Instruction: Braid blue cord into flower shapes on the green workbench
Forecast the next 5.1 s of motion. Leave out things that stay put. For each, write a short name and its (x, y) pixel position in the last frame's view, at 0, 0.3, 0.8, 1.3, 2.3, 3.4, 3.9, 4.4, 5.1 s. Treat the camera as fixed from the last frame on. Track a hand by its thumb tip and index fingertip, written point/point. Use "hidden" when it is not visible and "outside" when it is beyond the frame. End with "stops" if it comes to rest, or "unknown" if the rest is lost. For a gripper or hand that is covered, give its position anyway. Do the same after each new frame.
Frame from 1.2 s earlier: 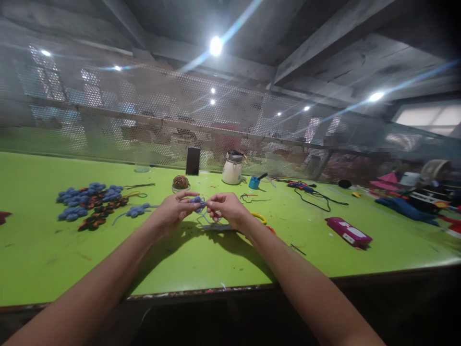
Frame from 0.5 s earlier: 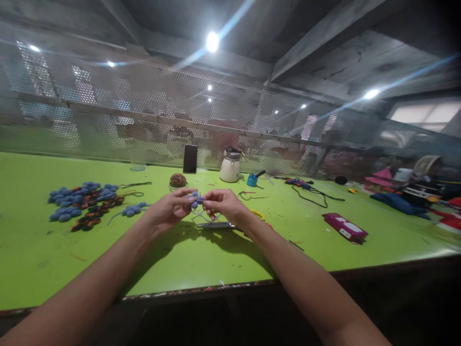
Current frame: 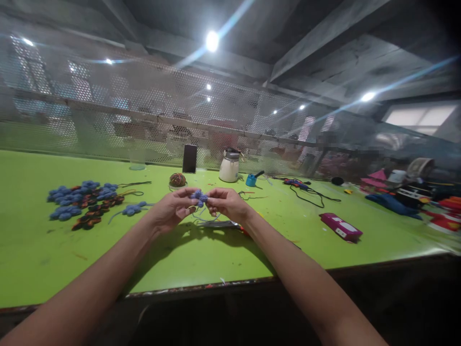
left hand: (199, 203)/(199, 191) (199, 206)/(202, 190) (198, 207)/(202, 190) (204, 207)/(205, 191) (204, 201)/(204, 194) (205, 209)/(208, 195) (204, 209)/(208, 196) (199, 199)/(200, 187) (199, 201)/(200, 189)
right hand: (209, 203)/(206, 200) (207, 203)/(206, 201) (205, 203)/(205, 202) (205, 199)/(207, 202) (209, 189)/(208, 200) (204, 204)/(208, 207) (202, 203)/(206, 209) (209, 188)/(205, 200) (204, 202)/(207, 199)

